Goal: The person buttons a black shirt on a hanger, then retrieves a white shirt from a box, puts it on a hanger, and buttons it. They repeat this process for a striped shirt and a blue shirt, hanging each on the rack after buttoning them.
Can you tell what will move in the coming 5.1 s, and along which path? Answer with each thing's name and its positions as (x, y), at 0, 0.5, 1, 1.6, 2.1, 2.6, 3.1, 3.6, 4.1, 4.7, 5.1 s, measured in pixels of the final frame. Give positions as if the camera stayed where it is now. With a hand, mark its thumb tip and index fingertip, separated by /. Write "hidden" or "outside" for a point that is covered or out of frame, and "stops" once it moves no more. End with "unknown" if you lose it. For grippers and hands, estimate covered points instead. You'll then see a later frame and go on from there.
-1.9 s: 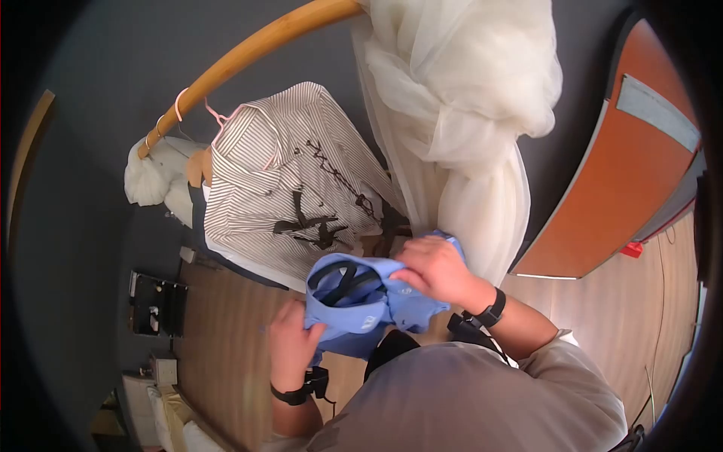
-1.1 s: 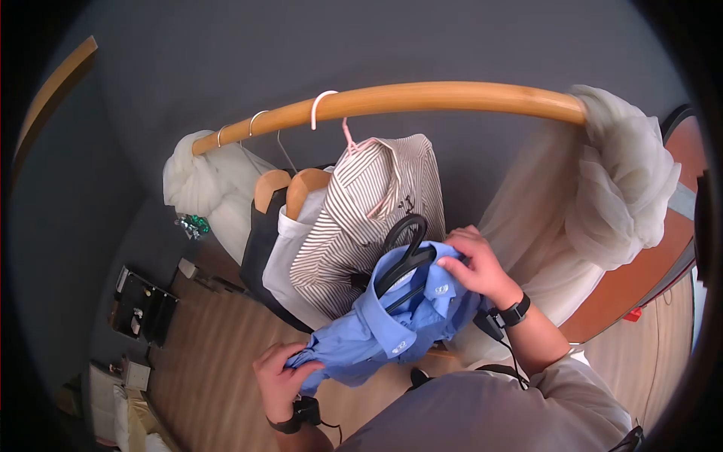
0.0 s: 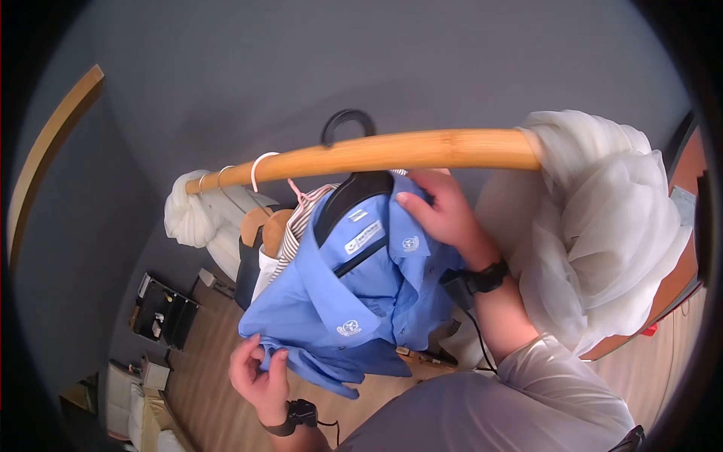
blue collared shirt: (350, 288) (370, 293) (381, 298) (383, 279) (379, 271) (372, 280) (371, 290) (372, 288) (382, 282) stops
black plastic hanger: (356, 186) (346, 197) (343, 197) (350, 194) stops
left hand: (283, 350)/(253, 334) (317, 300)/(290, 270) (298, 258)/(295, 251) (390, 320)/(383, 311) (408, 285)/(403, 284) (395, 287)/(390, 286) (408, 313)/(396, 309) (396, 313)/(390, 305) (404, 303)/(407, 294) (409, 296)/(407, 302) (406, 293)/(402, 295)
right hand: (401, 200)/(406, 189) (403, 220)/(408, 181) (428, 196)/(424, 189) (438, 264)/(450, 239) (435, 263)/(426, 258) (418, 273)/(415, 270) (411, 285)/(409, 283) (431, 294)/(428, 292) (433, 303)/(432, 301) (418, 300)/(430, 296) (418, 287)/(419, 274)

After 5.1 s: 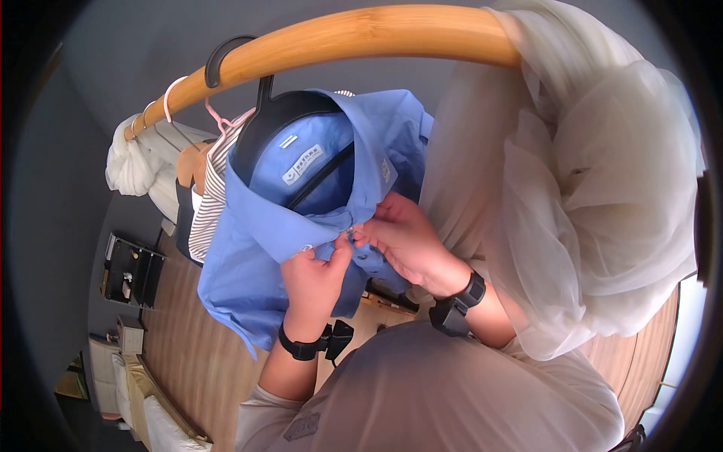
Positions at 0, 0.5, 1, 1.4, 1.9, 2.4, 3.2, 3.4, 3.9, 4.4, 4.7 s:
blue collared shirt: (311, 220) (305, 219) (309, 216) (311, 209) (313, 207) (309, 208) (302, 202) (303, 203) (307, 196) stops
left hand: (342, 232)/(337, 235) (331, 247)/(317, 239) (327, 232)/(320, 221) (331, 217)/(321, 205) (328, 215)/(319, 214) (335, 209)/(325, 207) (335, 207)/(320, 211) (335, 214)/(324, 207) (336, 208)/(327, 196) (327, 203)/(320, 190) (319, 214)/(306, 191)
right hand: (356, 226)/(358, 210) (367, 204)/(363, 186) (354, 229)/(348, 220) (349, 232)/(350, 209) (346, 228)/(349, 213) (351, 224)/(351, 205) (353, 222)/(352, 212) (353, 223)/(352, 206) (350, 210)/(355, 182) (342, 204)/(357, 171) (336, 210)/(333, 181)

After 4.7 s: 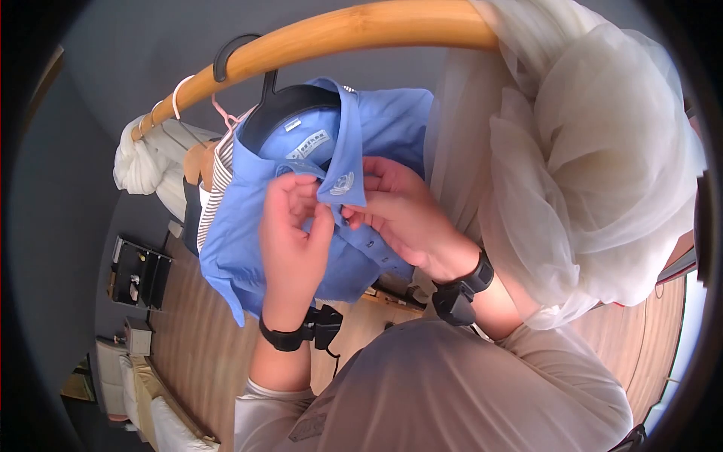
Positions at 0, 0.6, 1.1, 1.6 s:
blue collared shirt: (311, 186) (302, 211) (298, 213) (310, 215)
left hand: (326, 203)/(312, 181) (290, 242)/(284, 224) (310, 211)/(281, 197) (261, 219)/(236, 186)
right hand: (342, 198)/(338, 172) (345, 196)/(347, 188) (343, 193)/(339, 186) (341, 121)/(356, 70)

